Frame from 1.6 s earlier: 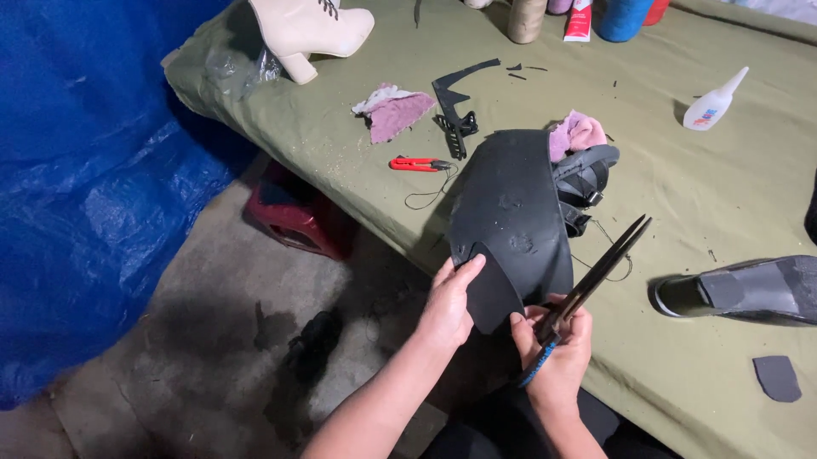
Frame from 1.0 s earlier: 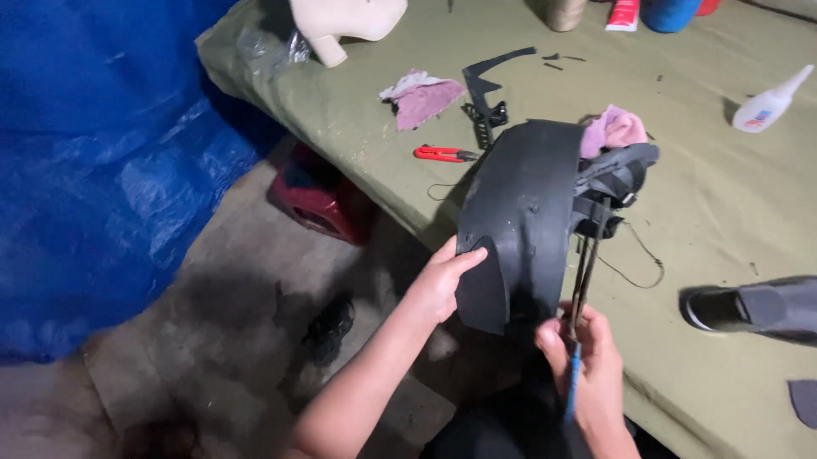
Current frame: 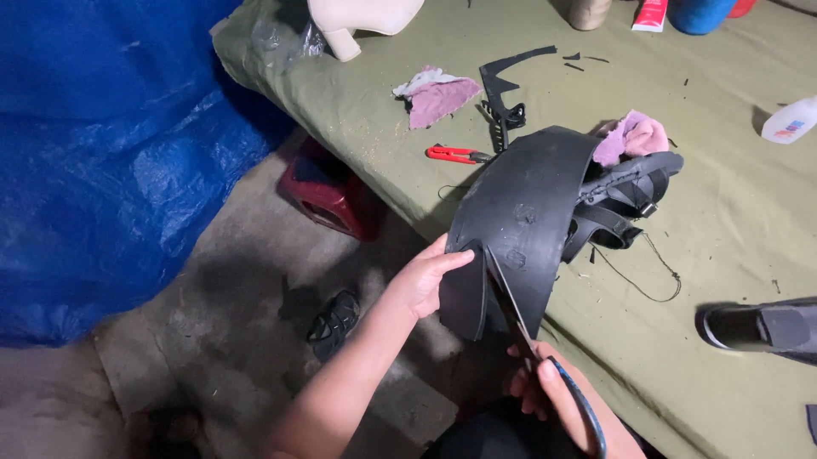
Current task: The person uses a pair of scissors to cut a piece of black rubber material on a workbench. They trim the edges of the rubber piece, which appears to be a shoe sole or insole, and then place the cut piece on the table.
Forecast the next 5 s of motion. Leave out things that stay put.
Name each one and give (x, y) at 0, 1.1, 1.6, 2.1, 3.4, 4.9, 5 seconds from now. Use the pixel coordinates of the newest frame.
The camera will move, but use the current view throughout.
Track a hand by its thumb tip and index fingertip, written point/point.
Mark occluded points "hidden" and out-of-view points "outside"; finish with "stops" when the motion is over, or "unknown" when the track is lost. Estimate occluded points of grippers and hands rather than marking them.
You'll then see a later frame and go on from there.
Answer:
large scissors with blue-wrapped handle: (526, 342) (520, 315) (521, 315) (531, 314) (747, 392) outside outside
large black rubber sheet: (523, 223) (532, 226) (532, 228) (533, 230) (571, 227) (734, 389) (727, 391)
small black rubber half-sole piece: (463, 293) (478, 301) (481, 302) (466, 300) (578, 322) (704, 249) (707, 253)
left hand: (472, 255)/(473, 233) (484, 263)/(491, 243) (488, 263)/(496, 244) (484, 261)/(495, 236) (567, 274)/(562, 251) (767, 288)/(806, 224) (772, 301)/(813, 238)
right hand: (545, 362)/(505, 354) (527, 319)/(501, 340) (532, 318)/(514, 358) (540, 324)/(511, 339) (732, 429)/(693, 380) outside outside

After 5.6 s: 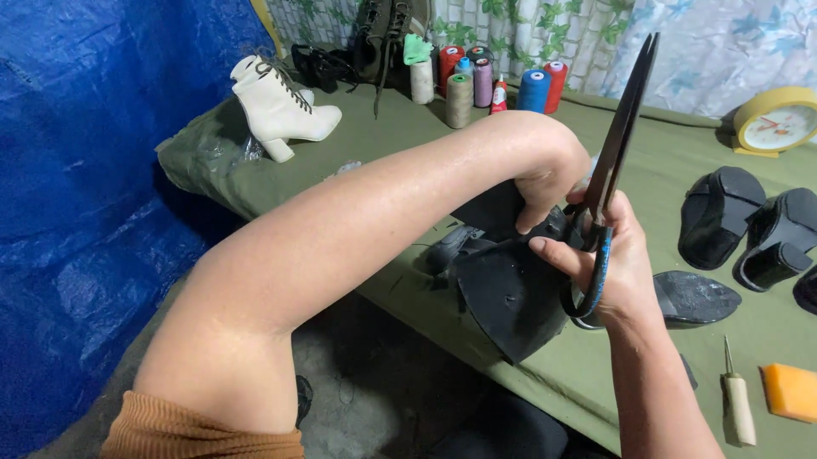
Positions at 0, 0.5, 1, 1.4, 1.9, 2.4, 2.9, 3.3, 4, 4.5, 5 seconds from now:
large scissors with blue-wrapped handle: (600, 198) (605, 196) (582, 197) (568, 207) (645, 221) (591, 385) (561, 399) (552, 380) (557, 361) (559, 359) (540, 357)
large black rubber sheet: (511, 288) (513, 284) (504, 279) (499, 290) (514, 286) (554, 296) (573, 312) (574, 311) (565, 307) (566, 309) (570, 322)
small black rubber half-sole piece: (492, 210) (513, 203) (495, 192) (471, 209) (467, 216) (514, 224) (518, 240) (513, 244) (501, 242) (498, 246) (503, 257)
left hand: (522, 233)/(558, 202) (517, 209)/(542, 172) (468, 246)/(481, 225) (491, 239)/(498, 233) (495, 233)/(491, 220) (538, 244)/(532, 236) (546, 261)/(537, 241) (540, 262)/(531, 246) (526, 259)/(518, 247) (523, 261)/(515, 248) (524, 271)/(511, 270)
right hand: (535, 246)/(574, 203) (540, 242)/(576, 205) (528, 242)/(555, 207) (520, 260)/(540, 221) (581, 239)/(619, 211) (624, 446)/(561, 390) (598, 429)/(528, 400) (585, 400)/(519, 372) (590, 377)/(527, 353) (592, 374)/(527, 355) (573, 380)/(509, 350)

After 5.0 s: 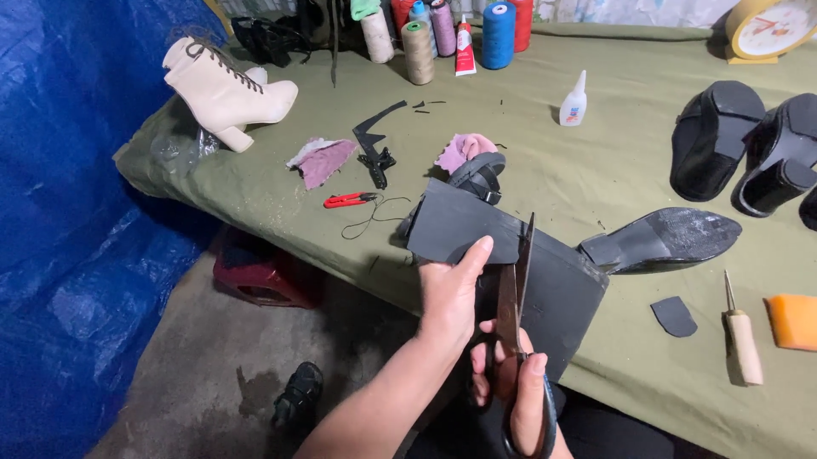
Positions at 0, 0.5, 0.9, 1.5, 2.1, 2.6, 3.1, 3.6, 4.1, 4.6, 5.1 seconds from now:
large scissors with blue-wrapped handle: (512, 334) (505, 329) (506, 328) (518, 333) (523, 332) (521, 333) (506, 334) (493, 333) (488, 330) (491, 329) (494, 334)
large black rubber sheet: (543, 291) (543, 291) (544, 295) (542, 291) (544, 293) (545, 294) (546, 305) (541, 307) stops
small black rubber half-sole piece: (462, 228) (464, 233) (463, 235) (464, 234) (460, 235) (463, 238) (466, 249) (459, 253) stops
left hand: (487, 241)/(473, 241) (486, 244)/(473, 241) (487, 244)/(478, 251) (489, 247)/(479, 234) (486, 248)/(475, 237) (488, 250)/(477, 244) (490, 256)/(480, 258) (484, 259)/(472, 253) (479, 261)/(464, 245) (482, 263)/(470, 250) (480, 259)/(466, 262)
right hand: (546, 357)/(481, 328) (539, 357)/(469, 315) (538, 347)/(476, 319) (558, 353)/(490, 330) (586, 357)/(489, 329) (583, 361)/(487, 327) (546, 373)/(470, 321) (514, 367)/(466, 315) (503, 361)/(466, 316) (505, 361)/(468, 314) (515, 361)/(466, 328)

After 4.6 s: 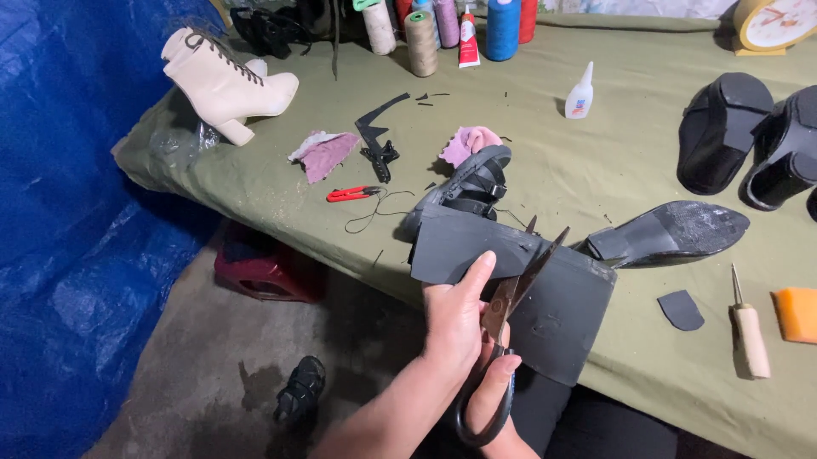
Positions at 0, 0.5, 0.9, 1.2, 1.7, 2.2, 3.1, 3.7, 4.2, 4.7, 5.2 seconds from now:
large scissors with blue-wrapped handle: (499, 323) (502, 328) (515, 335) (523, 340) (530, 345) (552, 346) (547, 307) (550, 291) (538, 290) (531, 282) (526, 286)
large black rubber sheet: (551, 300) (545, 299) (545, 302) (544, 300) (540, 295) (535, 293) (514, 269) (515, 266) (513, 267) (513, 270) (506, 273)
small black rubber half-sole piece: (467, 250) (462, 247) (463, 247) (462, 247) (460, 241) (461, 236) (459, 196) (459, 188) (457, 190) (455, 193) (452, 199)
left hand: (491, 256)/(479, 243) (489, 252)/(474, 256) (487, 255)/(472, 239) (492, 257)/(474, 236) (489, 255)/(477, 234) (490, 254)/(478, 228) (487, 213)/(483, 196) (486, 208)/(478, 190) (485, 209)/(479, 192) (482, 214)/(475, 205) (481, 217)/(473, 198)
right hand: (515, 355)/(476, 307) (525, 354)/(474, 321) (536, 369)/(485, 332) (547, 374)/(497, 340) (558, 376)/(503, 354) (588, 370)/(524, 364) (577, 313)/(518, 314) (598, 287)/(518, 302) (579, 301)/(516, 299) (579, 273)/(504, 288) (560, 282)/(507, 301)

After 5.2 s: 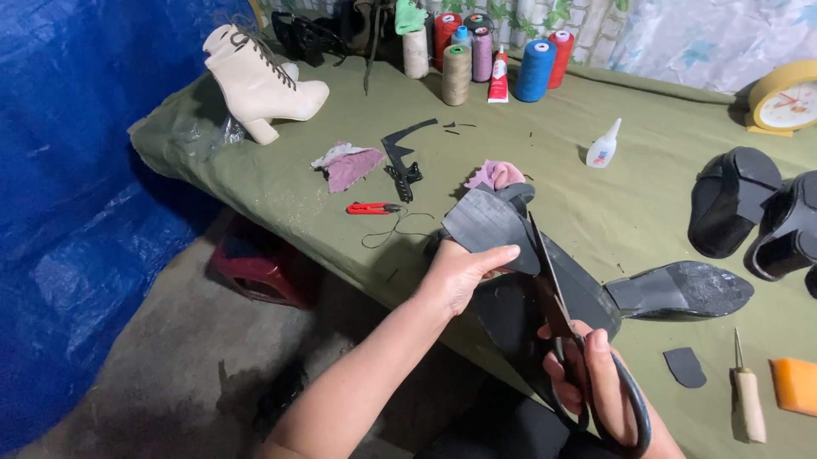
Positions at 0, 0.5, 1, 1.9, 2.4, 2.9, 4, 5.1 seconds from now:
large scissors with blue-wrapped handle: (559, 325) (564, 328) (559, 269) (528, 265) (525, 297) stops
large black rubber sheet: (536, 309) (539, 308) (532, 254) (543, 241) (549, 260) (554, 269) (563, 271) (563, 276)
small black rubber half-sole piece: (490, 229) (492, 229) (503, 155) (489, 159) (489, 189) (489, 205) (487, 213) (491, 228)
left hand: (517, 252)/(509, 231) (518, 254)/(510, 234) (531, 185)/(522, 173) (507, 188)/(507, 165) (503, 218)/(505, 192) (502, 234)/(506, 203) (499, 241)/(504, 217) (498, 255)/(507, 222)
right hand: (598, 327)/(534, 337) (587, 331)/(542, 347) (573, 275)/(534, 288) (529, 269)/(503, 276) (551, 309)/(498, 301) (553, 306)/(495, 297) (543, 310)/(496, 307) (559, 313)/(495, 300)

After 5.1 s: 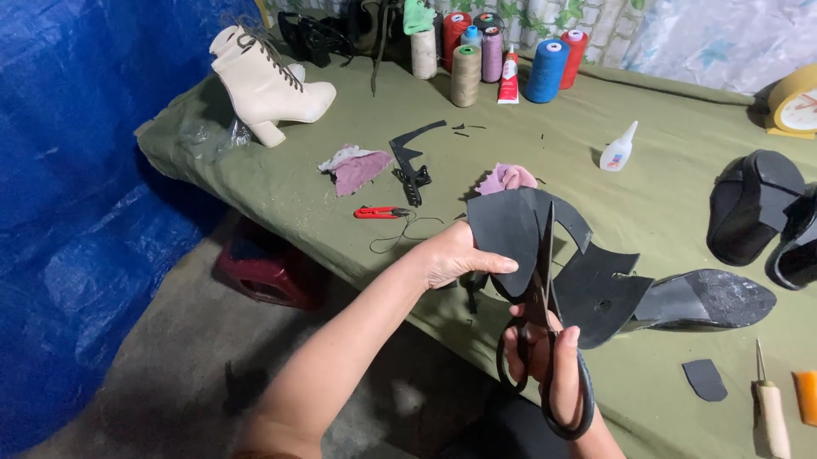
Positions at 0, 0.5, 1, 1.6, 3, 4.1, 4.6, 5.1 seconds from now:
large scissors with blue-wrapped handle: (540, 316) (540, 316) (540, 320) (548, 316) (536, 314) (536, 320) (535, 319) (530, 333)
small black rubber half-sole piece: (506, 237) (505, 239) (501, 238) (497, 235) (492, 245) (493, 246) (493, 249) (486, 255)
left hand: (514, 266)/(522, 230) (513, 269)/(521, 236) (508, 268)/(516, 235) (501, 266)/(511, 241) (497, 276)/(506, 251) (495, 278)/(503, 254) (497, 278)/(507, 254) (485, 287)/(497, 258)
right hand: (579, 328)/(510, 311) (571, 328)/(512, 320) (564, 328)/(514, 329) (595, 322)/(512, 316) (562, 317)/(508, 321) (565, 326)/(508, 327) (550, 323)/(510, 332) (541, 344)/(503, 345)

